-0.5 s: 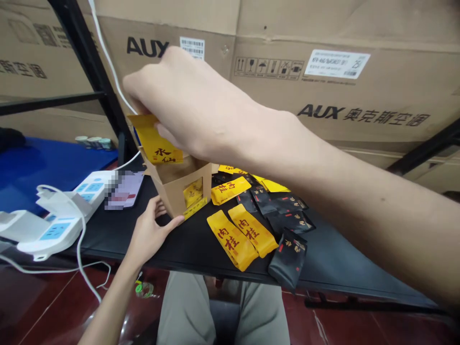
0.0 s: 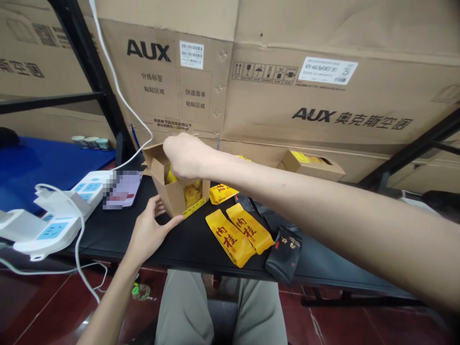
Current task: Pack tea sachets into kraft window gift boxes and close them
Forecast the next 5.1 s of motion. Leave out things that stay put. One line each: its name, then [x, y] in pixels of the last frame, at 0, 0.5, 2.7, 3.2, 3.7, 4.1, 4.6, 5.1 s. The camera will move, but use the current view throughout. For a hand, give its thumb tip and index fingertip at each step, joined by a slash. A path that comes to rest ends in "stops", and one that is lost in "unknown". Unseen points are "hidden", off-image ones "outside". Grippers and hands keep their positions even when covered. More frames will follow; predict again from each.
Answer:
yellow tea sachet: [180, 181] [191, 191] hidden hidden hidden hidden hidden hidden
yellow tea sachet: hidden hidden [271, 180] [285, 177] [279, 179] stops
right hand: [181, 163]/[166, 161] [181, 173]/[177, 174] [273, 188]/[269, 185] [292, 177]/[291, 178] [289, 181]/[286, 179] stops

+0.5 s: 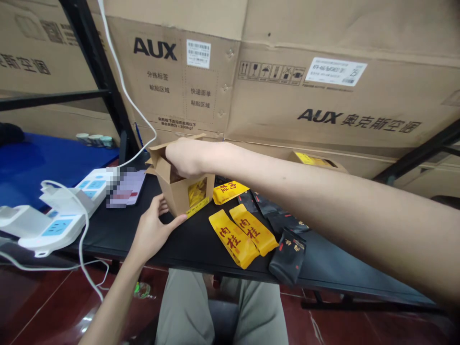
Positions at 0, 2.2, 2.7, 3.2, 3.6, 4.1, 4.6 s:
yellow tea sachet: hidden [275, 181] [290, 178] [284, 181] stops
right hand: [187, 172]/[182, 173] [276, 189]/[272, 186] [297, 179]/[296, 180] [294, 183]/[291, 181] stops

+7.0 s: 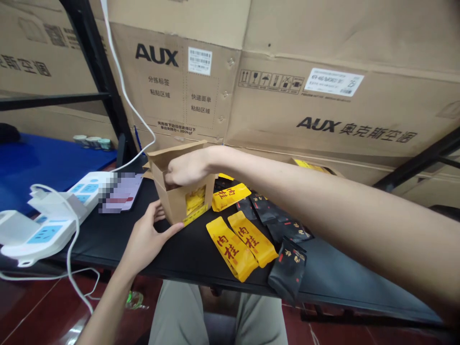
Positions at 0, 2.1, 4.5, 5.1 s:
yellow tea sachet: hidden hidden [281, 181] [183, 176]
right hand: [172, 184]/[178, 191] [306, 188]/[309, 180] [291, 179]/[301, 178] [189, 158]/[185, 157]

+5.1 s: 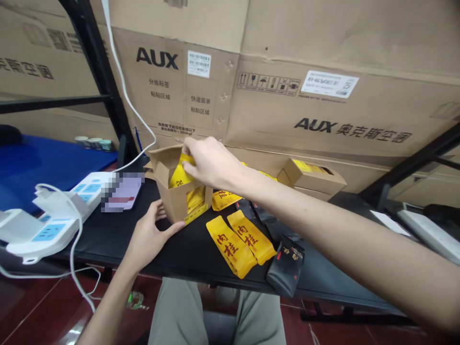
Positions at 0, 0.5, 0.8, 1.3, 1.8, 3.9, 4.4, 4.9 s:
yellow tea sachet: [184, 175] [190, 190] [195, 195] hidden hidden hidden hidden hidden
yellow tea sachet: hidden hidden hidden hidden hidden [280, 209] [282, 201] [286, 190]
right hand: [189, 158]/[185, 157] [189, 167]/[185, 169] [187, 182]/[191, 190] [197, 156]/[203, 166] [263, 178]/[265, 180] [285, 225]/[293, 216] [294, 210]/[293, 208] [297, 187]/[297, 187]

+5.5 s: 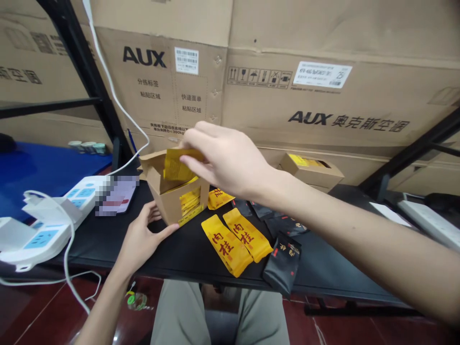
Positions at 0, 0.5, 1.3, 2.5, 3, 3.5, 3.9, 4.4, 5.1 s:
yellow tea sachet: [181, 165] [168, 182] [180, 180] hidden hidden hidden hidden hidden hidden
right hand: [188, 155]/[182, 153] [150, 179]/[151, 174] [183, 165]/[185, 171] [278, 192]/[272, 194] [276, 193]/[270, 195] [261, 179]/[255, 179] [187, 173]/[180, 161] [194, 156]/[187, 156] [195, 177]/[190, 169]

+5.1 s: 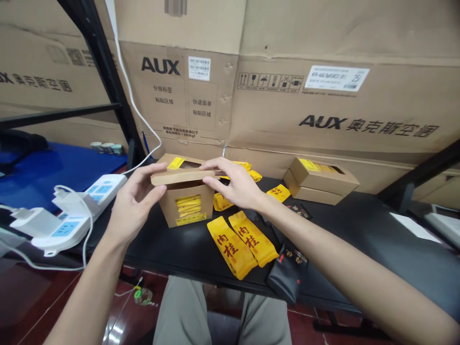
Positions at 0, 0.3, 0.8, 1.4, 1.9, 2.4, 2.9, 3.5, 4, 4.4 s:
kraft window gift box: [185, 196] [186, 197] [187, 197] [258, 145] [290, 161] [321, 169] [329, 172] [310, 172] [286, 172] [282, 171]
yellow tea sachet: [278, 194] [278, 194] [278, 194] [278, 194] [278, 194] [278, 194] [286, 193] [238, 172] [236, 181] [235, 181]
black tea sachet: [285, 277] [285, 277] [285, 277] [285, 277] [285, 277] [264, 245] [266, 239] stops
yellow tea sachet with red characters: [231, 247] [231, 247] [231, 247] [231, 247] [231, 247] [221, 251] [225, 253] stops
yellow tea sachet with red characters: [252, 239] [252, 239] [252, 239] [252, 239] [252, 239] [232, 225] [235, 223] stops
left hand: [169, 185]/[164, 168] [167, 187]/[167, 179] [164, 194]/[170, 186] [168, 217]/[166, 207] [286, 272]/[277, 231] [285, 239]/[276, 215] [286, 201]/[277, 190] [244, 180]/[233, 172] [237, 189]/[228, 181] [237, 191]/[230, 183]
right hand: [202, 179]/[198, 171] [207, 181]/[197, 175] [203, 195]/[199, 182] [265, 163]/[283, 133] [297, 175]/[314, 161] [323, 186]/[352, 183] [335, 188]/[358, 189] [309, 180]/[334, 181] [290, 168]/[304, 169] [283, 175]/[300, 166]

